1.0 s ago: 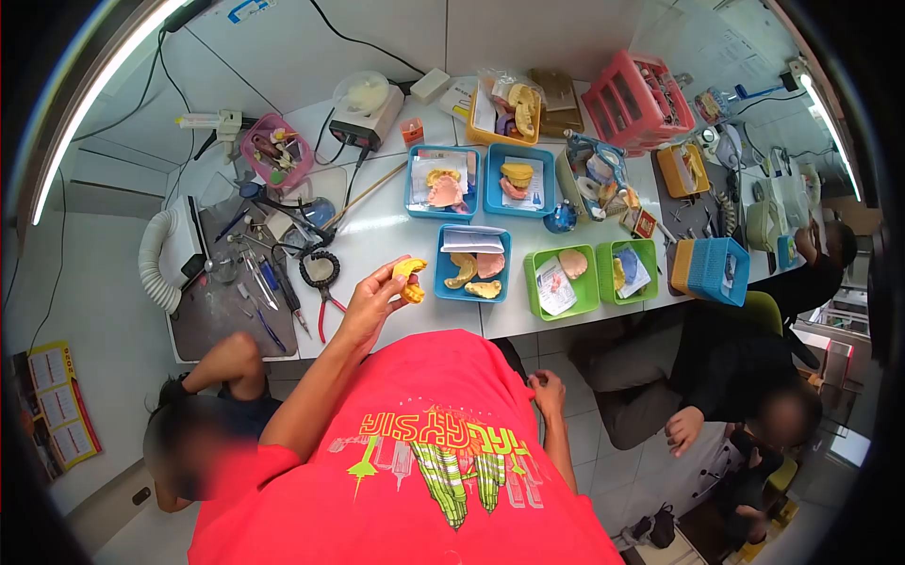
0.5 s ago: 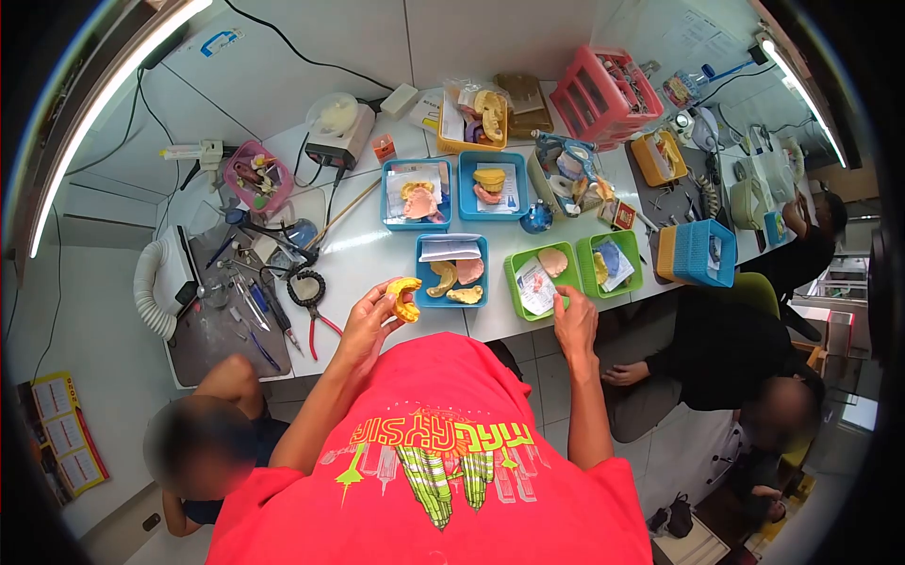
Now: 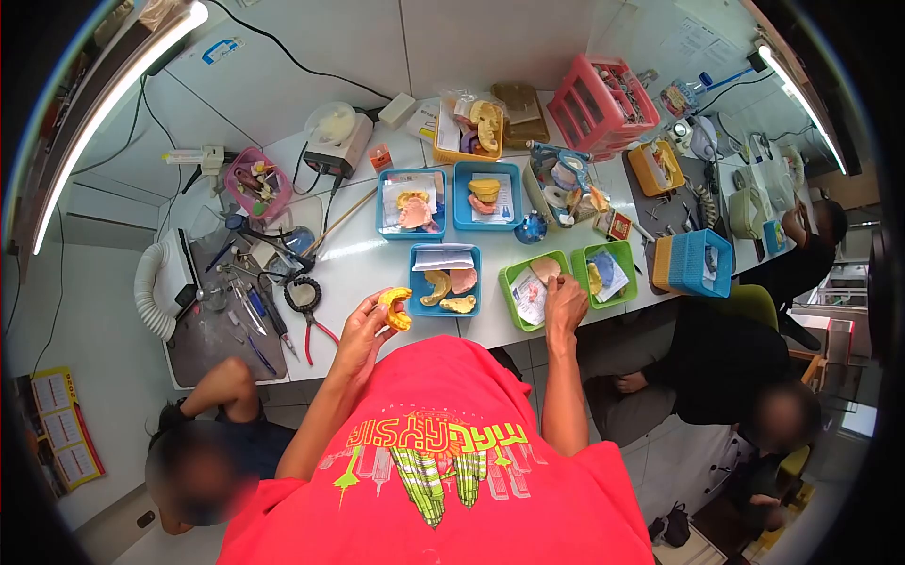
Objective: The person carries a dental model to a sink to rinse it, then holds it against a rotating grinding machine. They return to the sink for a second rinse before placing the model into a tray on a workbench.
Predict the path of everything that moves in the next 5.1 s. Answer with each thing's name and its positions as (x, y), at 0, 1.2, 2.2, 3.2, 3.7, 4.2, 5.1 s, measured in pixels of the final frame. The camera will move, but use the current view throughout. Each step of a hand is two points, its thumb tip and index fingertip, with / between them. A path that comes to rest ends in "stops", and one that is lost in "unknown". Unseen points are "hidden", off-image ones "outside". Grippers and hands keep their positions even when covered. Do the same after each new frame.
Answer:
yellow dental model: (396, 308) (452, 295) (513, 310) (566, 296) (565, 297) (560, 297) (555, 299)
left hand: (385, 304)/(393, 291) (447, 304)/(451, 281) (444, 318)/(450, 314) (532, 331)/(537, 321) (535, 329)/(535, 320) (533, 330)/(533, 323) (537, 334)/(533, 328)
right hand: (553, 277)/(558, 282) (475, 304)/(478, 278) (524, 317)/(533, 308) (560, 302)/(582, 301) (559, 303)/(579, 304) stops

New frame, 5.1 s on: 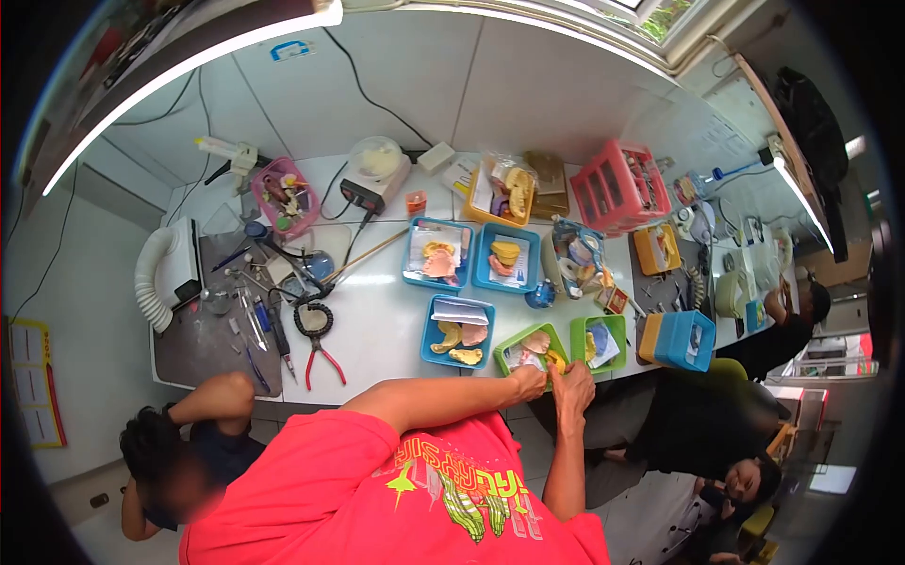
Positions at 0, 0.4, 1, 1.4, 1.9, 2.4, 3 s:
left hand: (530, 390)/(527, 385) (536, 393)/(534, 388) (528, 409)/(529, 383) (526, 399)/(526, 378) (521, 405)/(530, 380) (497, 428)/(500, 405) (434, 493)/(453, 477)
right hand: (551, 365)/(569, 372) (550, 364)/(570, 372) (555, 361)/(570, 370) (548, 363)/(564, 370) (556, 359)/(567, 366) (503, 489)/(511, 490) (458, 506)/(464, 507)

